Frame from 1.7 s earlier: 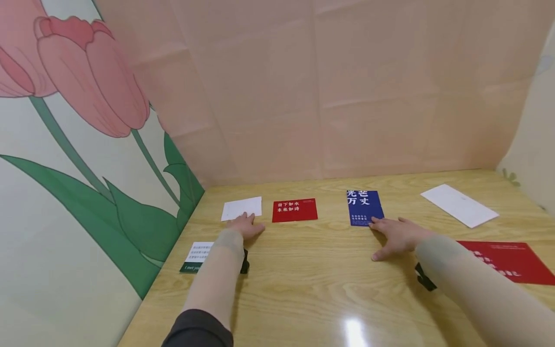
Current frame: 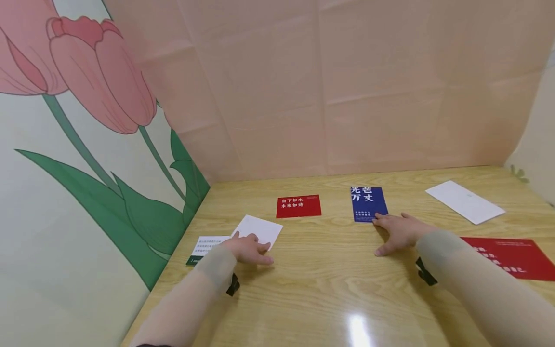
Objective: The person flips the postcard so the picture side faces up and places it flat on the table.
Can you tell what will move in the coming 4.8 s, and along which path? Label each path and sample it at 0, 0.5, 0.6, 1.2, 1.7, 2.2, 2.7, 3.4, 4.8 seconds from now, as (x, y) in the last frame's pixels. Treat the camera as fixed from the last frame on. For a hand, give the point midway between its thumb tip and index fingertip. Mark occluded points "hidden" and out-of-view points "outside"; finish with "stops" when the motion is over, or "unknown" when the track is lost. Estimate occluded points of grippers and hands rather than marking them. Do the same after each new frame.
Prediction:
blue-bordered postcard with white back: (257, 233) (281, 243) (290, 246) (323, 258) (330, 259) (338, 260) stops
left hand: (283, 254) (309, 269) (317, 274) (360, 288) (379, 288) (391, 289) (381, 283) (324, 249) (325, 252)

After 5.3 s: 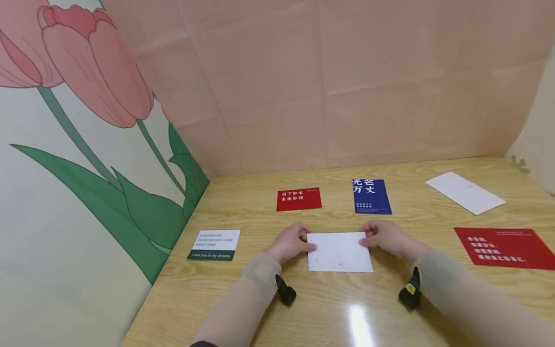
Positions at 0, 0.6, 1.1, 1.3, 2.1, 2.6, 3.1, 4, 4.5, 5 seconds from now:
blue-bordered postcard with white back: (339, 252) (336, 240) (334, 232) (333, 235) (334, 244) (334, 244) (334, 244) (337, 256) (340, 258) (334, 258)
left hand: (325, 241) (323, 230) (319, 234) (319, 241) (322, 257) (321, 259) (323, 265) (349, 298) (360, 306) (356, 294)
right hand: (369, 240) (369, 227) (372, 238) (371, 246) (371, 259) (371, 261) (369, 259) (362, 243) (356, 251) (351, 250)

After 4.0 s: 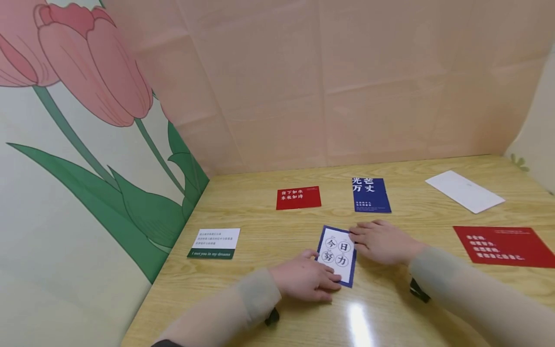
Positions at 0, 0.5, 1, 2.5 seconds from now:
left hand: (349, 297) (360, 305) (355, 292) unknown
right hand: (362, 241) (355, 249) (350, 249) (381, 235)

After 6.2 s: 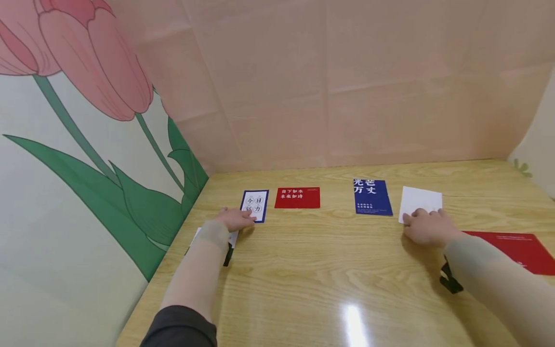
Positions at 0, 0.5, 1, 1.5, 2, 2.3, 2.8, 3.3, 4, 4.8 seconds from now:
dark green postcard with white back: (421, 206) (419, 217) (420, 230) (423, 247) (407, 254) (392, 256) (361, 262) (345, 261) (340, 255) (341, 256)
right hand: (415, 223) (410, 235) (407, 250) (412, 276) (409, 295) (402, 300) (386, 301) (382, 287) (380, 273) (369, 255)

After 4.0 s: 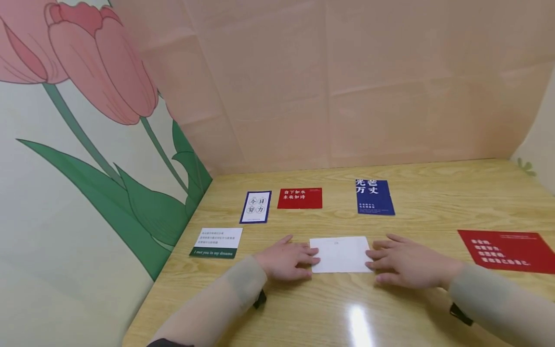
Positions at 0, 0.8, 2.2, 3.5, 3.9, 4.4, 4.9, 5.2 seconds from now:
dark green postcard with white back: (341, 254) (342, 255) (342, 256) (343, 256) (343, 254) (341, 240) (337, 235) (337, 244)
left hand: (328, 269) (331, 260) (331, 251) (332, 246) (333, 240) (329, 228) (325, 240) (326, 254)
right hand: (380, 273) (371, 255) (370, 250) (371, 248) (370, 242) (371, 228) (375, 240) (373, 256)

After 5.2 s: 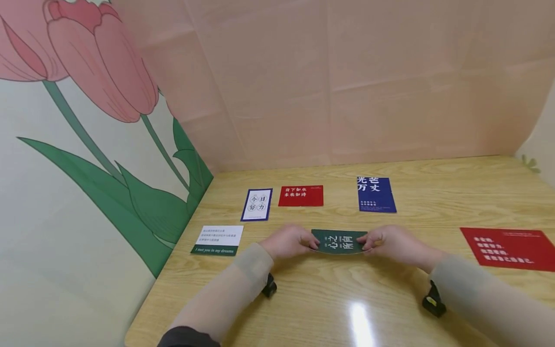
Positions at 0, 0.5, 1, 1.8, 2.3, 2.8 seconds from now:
left hand: (327, 252) (328, 259) (327, 264) (340, 249) (342, 251) (342, 256)
right hand: (375, 254) (377, 264) (377, 269) (351, 299) (356, 268) (359, 270)

